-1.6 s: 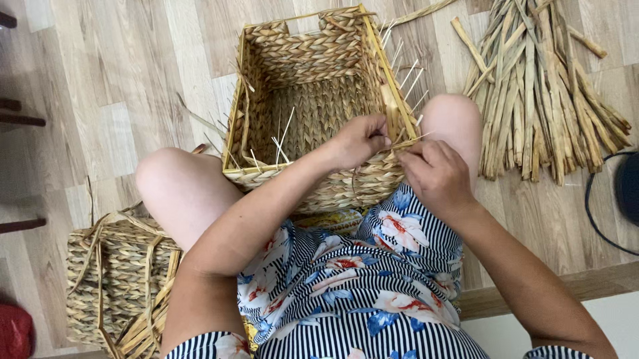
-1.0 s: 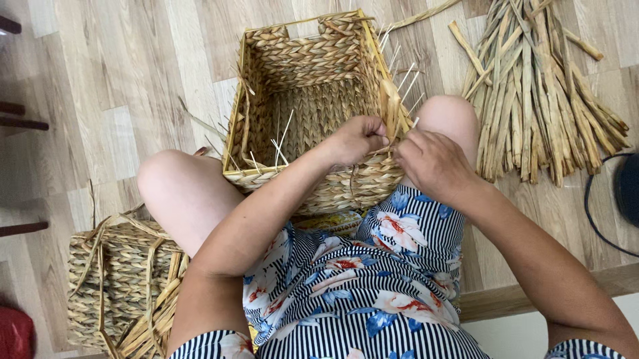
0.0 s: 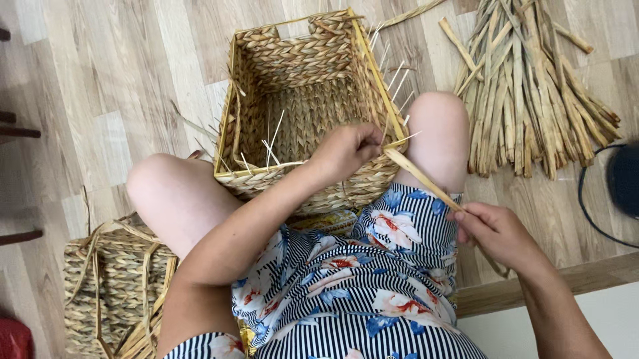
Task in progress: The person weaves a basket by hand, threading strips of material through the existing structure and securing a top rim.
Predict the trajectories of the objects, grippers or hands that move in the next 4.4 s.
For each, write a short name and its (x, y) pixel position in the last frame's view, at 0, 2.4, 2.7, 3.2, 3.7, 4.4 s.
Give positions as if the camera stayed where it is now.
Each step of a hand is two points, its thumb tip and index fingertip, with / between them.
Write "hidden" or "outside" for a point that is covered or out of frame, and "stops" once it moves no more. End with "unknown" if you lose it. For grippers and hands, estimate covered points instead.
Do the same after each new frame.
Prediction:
long dried weaving strip: (444, 197) (361, 47) (365, 74) (358, 94) (367, 96) (370, 108)
left hand: (376, 150)/(378, 145) (363, 160)/(360, 159) (370, 156)/(366, 149) (365, 156)/(364, 148) (370, 149)/(365, 147) (372, 148)/(368, 148)

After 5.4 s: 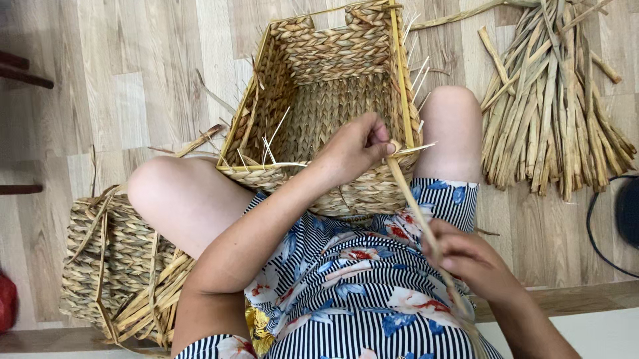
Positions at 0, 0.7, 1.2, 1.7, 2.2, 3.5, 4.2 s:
long dried weaving strip: (429, 239) (497, 96) (427, 76) (384, 119) (392, 116) (421, 259) (477, 66)
left hand: (393, 147)/(382, 144) (392, 163)/(384, 153) (391, 151)/(388, 147) (385, 151)/(388, 144) (388, 146)/(380, 143) (390, 147)/(379, 141) (402, 153)/(386, 152)
right hand: (443, 261)/(438, 267) (553, 79)/(549, 72) (429, 41)/(411, 45) (378, 121)/(379, 123) (411, 120)/(408, 110) (442, 234)/(434, 231) (433, 94)/(422, 96)

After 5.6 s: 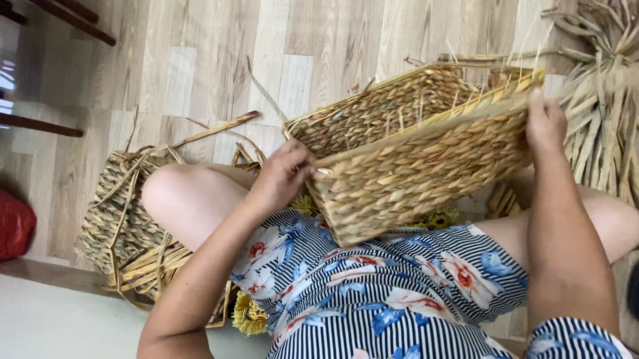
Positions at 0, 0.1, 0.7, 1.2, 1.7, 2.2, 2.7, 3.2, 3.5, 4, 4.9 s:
woven basket with yellow wire rim: (414, 150) (419, 154) (436, 172) (430, 174) (435, 168) stops
long dried weaving strip: (449, 122) (471, 122) (480, 164) (400, 265) (383, 265) (378, 265) (367, 260) (437, 137) (480, 149) (477, 161) (480, 146)
left hand: (313, 170)/(311, 163) (314, 166)/(313, 159) (328, 156)/(328, 150) (321, 161)/(322, 155) (316, 161)/(320, 154) (318, 163)/(321, 151) (311, 163)/(317, 154) (314, 157)/(316, 150) (319, 155)/(318, 149) (315, 150)/(315, 147) (315, 155)/(314, 153)
right hand: (537, 93)/(536, 101) (543, 108)/(547, 110) (546, 157)/(555, 163) (553, 144)/(574, 121) (482, 312)/(475, 304) (473, 329)/(469, 323) (447, 306)/(443, 296) (518, 157)/(513, 153) (353, 197)/(346, 186) (344, 183)/(326, 157) (355, 197)/(351, 173)

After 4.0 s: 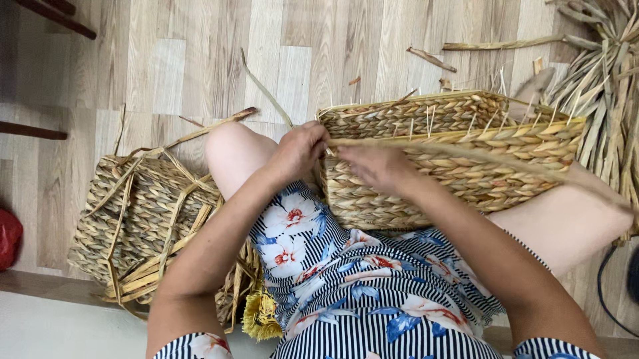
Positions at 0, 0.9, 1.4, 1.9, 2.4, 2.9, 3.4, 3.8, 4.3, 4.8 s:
woven basket with yellow wire rim: (444, 160) (444, 159) (443, 161) (442, 163) (440, 163) (445, 163) (435, 168) (448, 159) stops
long dried weaving strip: (484, 157) (488, 141) (489, 131) (488, 129) (487, 131) (489, 113) (457, 118) (478, 45) (370, 130) (380, 133)
left hand: (325, 144)/(325, 141) (324, 149)/(323, 147) (323, 147)/(321, 146) (324, 148)/(323, 144) (323, 149)/(321, 147) (322, 149)/(321, 145) (319, 151)/(318, 147) (323, 146)/(322, 143) (331, 143)/(337, 136) (340, 140)/(339, 137)
right hand: (352, 177)/(335, 151) (362, 191)/(360, 167) (395, 178)/(397, 151) (377, 183)/(387, 147) (360, 154)/(385, 146) (346, 189)/(349, 158) (338, 171)/(350, 143) (351, 178)/(352, 154) (339, 183)/(342, 152) (339, 179)/(344, 151)

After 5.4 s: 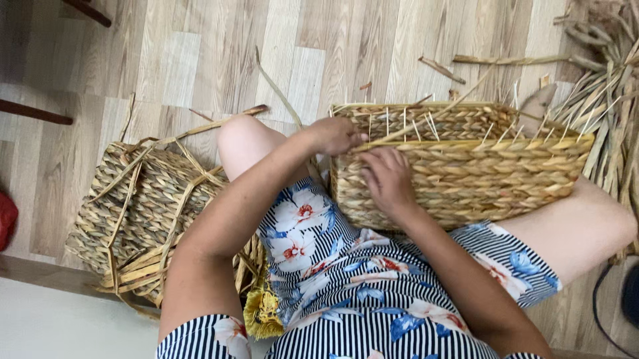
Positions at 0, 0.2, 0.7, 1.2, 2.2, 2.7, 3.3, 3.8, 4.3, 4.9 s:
woven basket with yellow wire rim: (456, 165) (457, 166) (467, 164) stops
long dried weaving strip: (419, 122) (430, 124) (352, 147) (365, 181) (339, 188) (333, 143) (348, 113) (358, 118) (354, 116) (362, 103)
left hand: (365, 139)/(351, 153) (365, 136)/(350, 145) (344, 145)/(357, 135) (352, 144)/(354, 140) (344, 145)/(345, 142) (342, 143)/(346, 143) (350, 148)/(353, 138) (352, 141)/(355, 135) stops
right hand: (361, 170)/(360, 156) (362, 158)/(369, 158) (355, 162)/(362, 161) (367, 200)/(377, 208) (341, 224)/(345, 226) (331, 112)/(320, 107) (356, 70)/(363, 69) (351, 104)/(355, 111) (358, 119)/(357, 124) (367, 149)/(370, 147)

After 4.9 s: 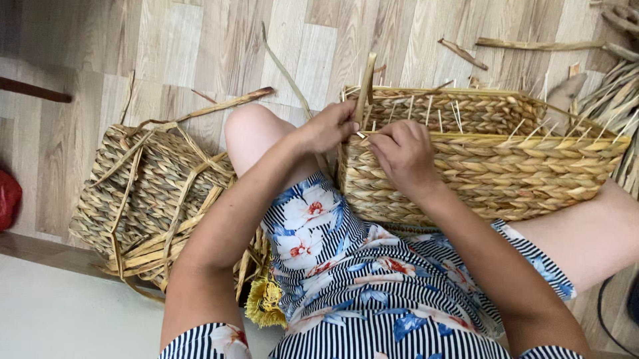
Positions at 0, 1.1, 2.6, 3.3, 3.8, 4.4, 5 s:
long dried weaving strip: (365, 92) (366, 102) (393, 193) (384, 209) (397, 95) (363, 102) (363, 108)
left hand: (357, 128)/(355, 123) (358, 124)/(354, 121) (355, 138)/(354, 135) (352, 141)/(352, 136) (357, 137)/(356, 135) (359, 138)/(360, 134) (360, 132)/(356, 130)
right hand: (371, 142)/(375, 139) (359, 174)/(363, 176) (393, 199)/(379, 203) (388, 220)/(377, 226) (405, 76)/(379, 77) (353, 99)/(358, 107) (376, 105)/(373, 95)

